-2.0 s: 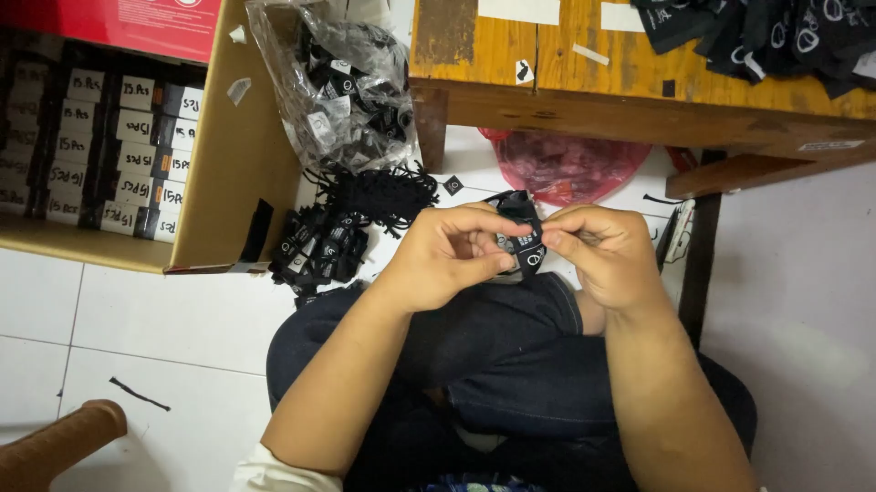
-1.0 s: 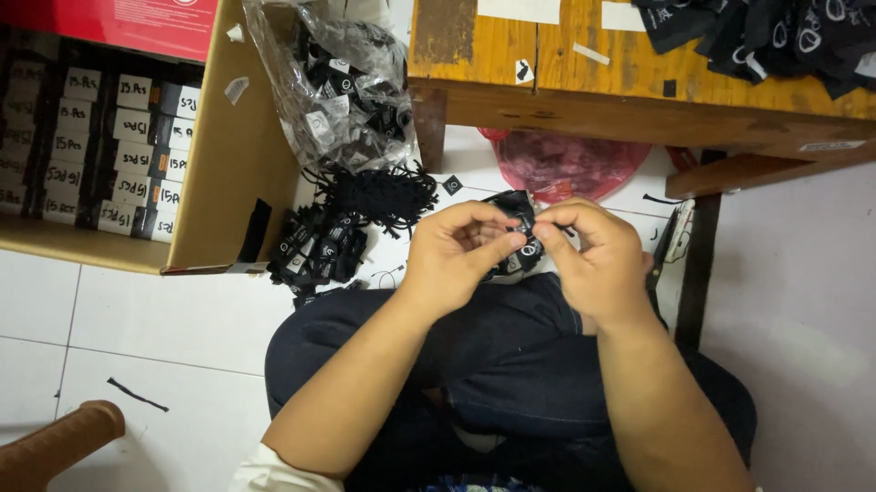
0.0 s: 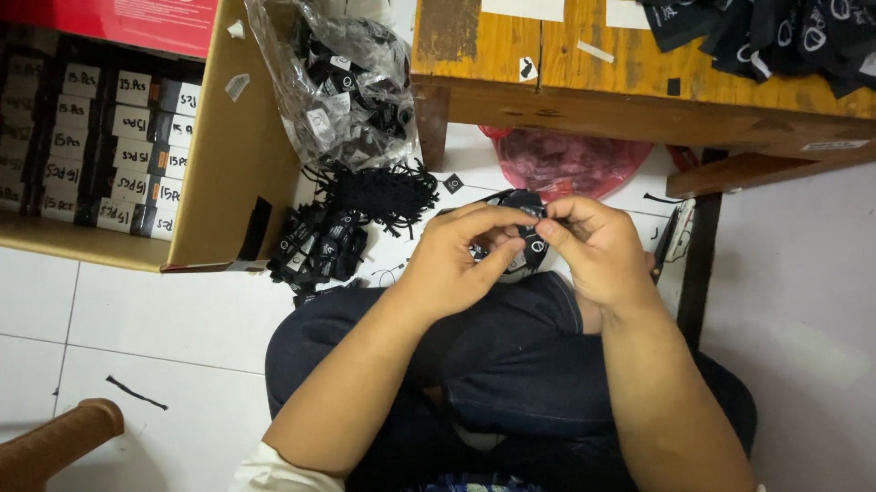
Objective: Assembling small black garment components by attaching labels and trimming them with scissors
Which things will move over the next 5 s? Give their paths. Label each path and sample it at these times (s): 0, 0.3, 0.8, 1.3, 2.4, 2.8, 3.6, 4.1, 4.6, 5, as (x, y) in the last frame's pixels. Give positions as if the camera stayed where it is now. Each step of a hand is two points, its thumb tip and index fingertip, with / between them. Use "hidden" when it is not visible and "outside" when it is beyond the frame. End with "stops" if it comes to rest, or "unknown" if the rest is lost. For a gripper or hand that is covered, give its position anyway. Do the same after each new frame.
black fabric label with white logo: (534, 238) (532, 228) (526, 227) (525, 233) (507, 240) (509, 242) (503, 231) stops
left hand: (520, 242)/(531, 222) (509, 234)/(527, 235) (524, 249)/(532, 251) (520, 224)/(523, 221) (499, 230)/(503, 232) (507, 237)/(505, 230) (496, 215)/(505, 216) (489, 213)/(499, 216) (499, 227)/(496, 227) (496, 228)/(498, 226)
right hand: (534, 222)/(534, 220) (535, 222)/(535, 222) (531, 228)/(532, 225) (527, 223)/(533, 221) (513, 229)/(512, 231) (520, 230)/(519, 229) (521, 234)/(536, 238) (510, 239)/(524, 246) (512, 235)/(501, 239) (508, 231)/(509, 221)

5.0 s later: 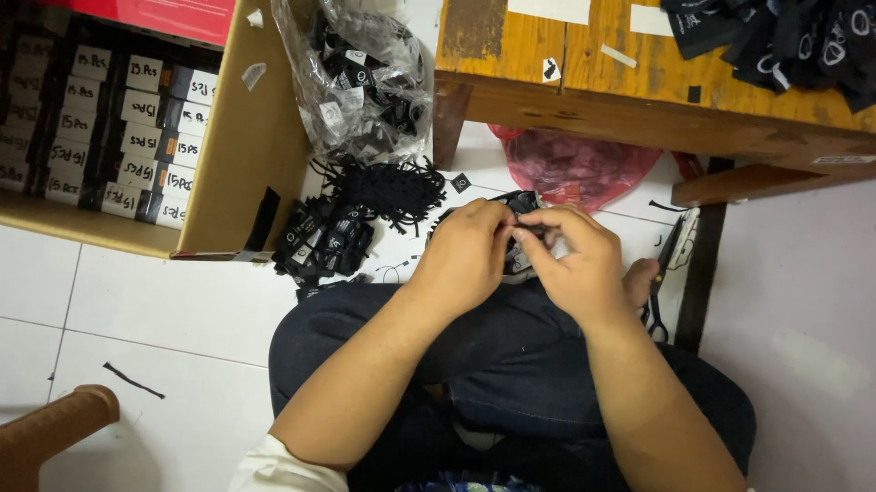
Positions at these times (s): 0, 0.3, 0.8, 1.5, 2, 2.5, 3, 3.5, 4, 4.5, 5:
black fabric label with white logo: (512, 232) (515, 233) (519, 232) (531, 233) (518, 217) (512, 213) (506, 210) (524, 224) (532, 227) (528, 235) (531, 240)
left hand: (508, 227)/(510, 225) (512, 226)/(513, 226) (517, 222)/(518, 220) (529, 230)/(547, 235) (503, 205)/(511, 205) (477, 196)/(486, 201) (467, 188)/(479, 194) (505, 206)/(509, 206) (520, 231)/(517, 181) (516, 233)/(509, 196) (531, 254)/(533, 208)
right hand: (519, 231)/(522, 221) (525, 231)/(535, 215) (525, 227)/(523, 213) (551, 233)/(538, 228) (543, 231)/(543, 210) (530, 244)/(534, 223) (516, 245)/(529, 230) (530, 230)/(529, 199) (520, 241)/(531, 207) (519, 244)/(532, 234) (545, 224)/(543, 229)

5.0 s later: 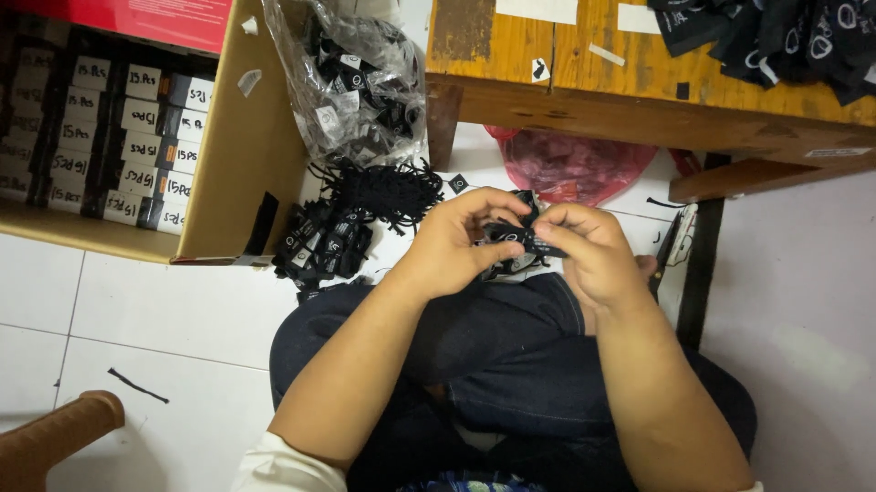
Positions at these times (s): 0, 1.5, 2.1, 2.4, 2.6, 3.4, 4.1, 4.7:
black fabric label with white logo: (526, 239) (528, 239) (526, 242) (523, 237) (521, 234) (511, 226) stops
left hand: (526, 253)/(526, 208) (525, 265)/(519, 227) (534, 255)/(533, 230) (531, 254)/(530, 231) (529, 248)/(529, 220) (488, 201)/(488, 173) (516, 229)/(496, 185) (511, 230)/(522, 217)
right hand: (539, 224)/(538, 228) (536, 268)/(542, 227) (543, 246)/(549, 195) (542, 241)/(546, 202) (539, 246)/(548, 206) (513, 249)/(515, 215) (526, 216)/(533, 198) (650, 229)/(656, 242)

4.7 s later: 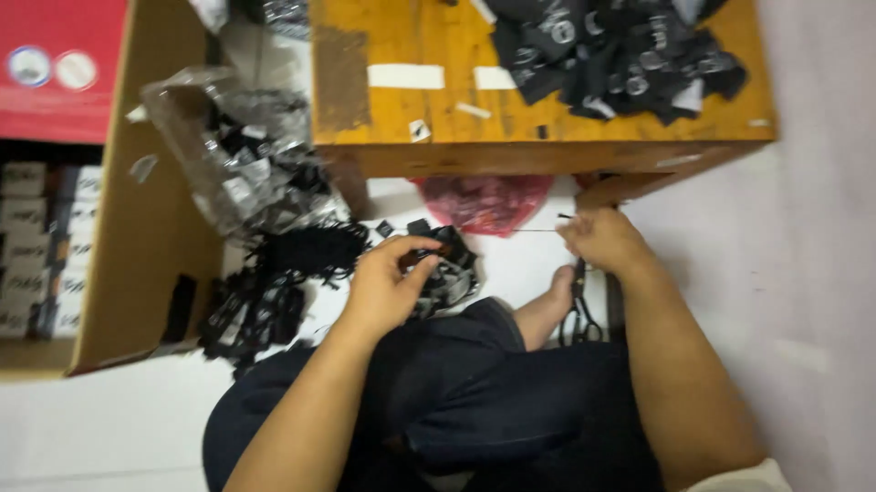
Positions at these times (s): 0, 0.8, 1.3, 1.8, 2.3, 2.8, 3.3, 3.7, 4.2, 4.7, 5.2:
black fabric label with white logo: (428, 256) (422, 248) (413, 247) (412, 246) (404, 235) (392, 243) (385, 239) (393, 245) (396, 248) (399, 256) (394, 267)
large black scissors: (578, 294) (578, 294) (578, 294) (588, 291) (520, 334) (472, 361) hidden (291, 433) (259, 440) (301, 420) (304, 419)
left hand: (434, 264)/(441, 250) (425, 263)/(431, 241) (423, 261)/(423, 239) (419, 256)/(420, 237) (413, 249)/(404, 221) (399, 268)/(396, 228) (390, 265)/(393, 222) (400, 273)/(407, 233) (396, 278)/(410, 238) (399, 280)/(415, 249) (396, 293)/(412, 263)
right hand: (567, 236)/(577, 246) (574, 229)/(588, 234) (596, 297)/(602, 295) (599, 288)/(615, 283) (578, 299)/(584, 291) (571, 317)/(571, 332) (517, 434)/(482, 353) (500, 396)/(490, 367) (502, 399)/(488, 372) (503, 393)/(491, 364) (504, 395)/(492, 365)

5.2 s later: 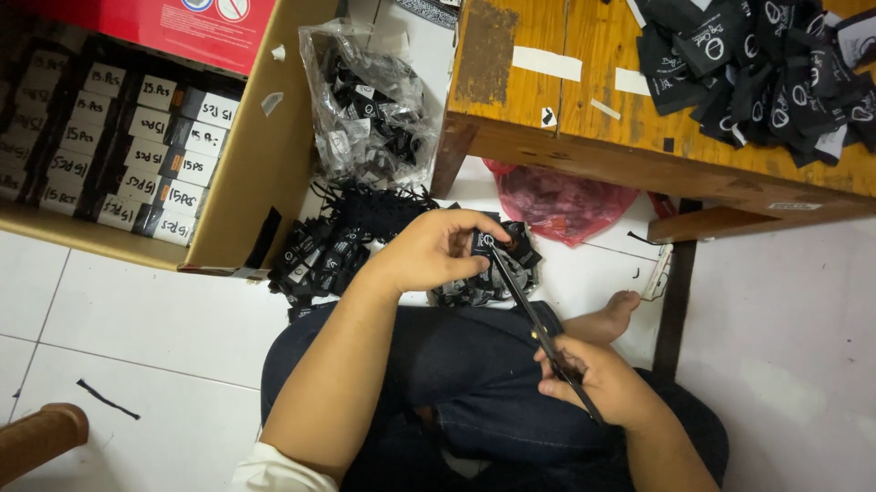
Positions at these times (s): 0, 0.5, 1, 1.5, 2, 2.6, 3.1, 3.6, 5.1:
black fabric label with white logo: (483, 243) (481, 245) (481, 232) (488, 222) (487, 240) (490, 251) (489, 253) (487, 251) (486, 259)
large black scissors: (539, 332) (537, 333) (549, 319) (559, 334) (570, 344) (555, 348) (548, 347) stops
left hand: (478, 269)/(502, 244) (476, 271)/(499, 249) (478, 259)/(499, 226) (470, 252)/(500, 206) (467, 271)/(501, 225) (469, 279)/(507, 243) (467, 284)/(507, 247) (465, 282)/(503, 243) (468, 292)/(504, 249)
right hand: (543, 393)/(536, 362) (539, 397)/(537, 363) (538, 391)/(539, 339) (575, 398)/(551, 363) (589, 405)/(566, 372) (567, 407)/(551, 375) (559, 409)/(548, 373) (571, 429)/(549, 373) (557, 410)/(551, 377)

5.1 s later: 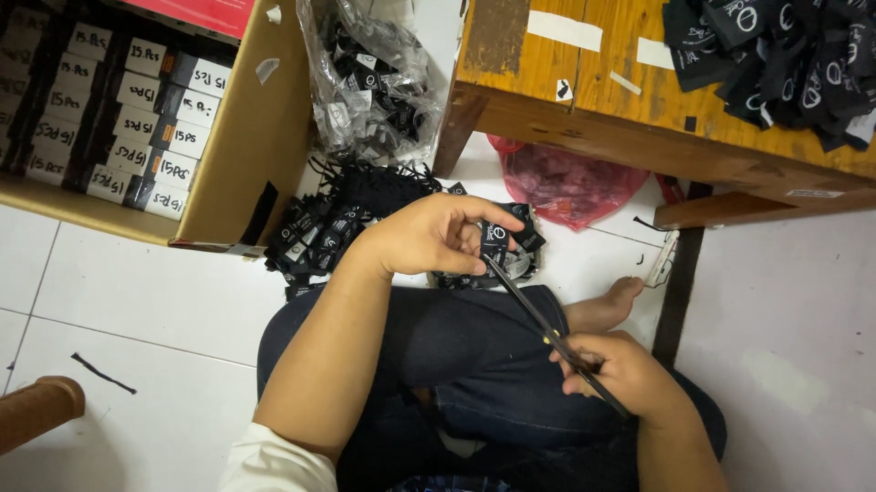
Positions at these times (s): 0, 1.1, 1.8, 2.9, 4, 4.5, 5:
black fabric label with white logo: (494, 239) (492, 178) (485, 189) (503, 216) (509, 243) (509, 240) (514, 236)
large black scissors: (552, 335) (579, 308) (555, 302) (565, 292) (555, 294) (555, 294) (571, 291)
left hand: (473, 274)/(513, 229) (484, 191)/(494, 151) (489, 207)/(478, 179) (509, 217)/(502, 203) (534, 251)/(530, 229) (528, 250)/(524, 228) (522, 243)/(514, 218)
right hand: (560, 395)/(554, 362) (568, 380)/(564, 329) (555, 353)/(566, 348) (547, 338)/(564, 299) (536, 332)/(565, 303) (538, 331)/(565, 304) (549, 330)/(576, 302)

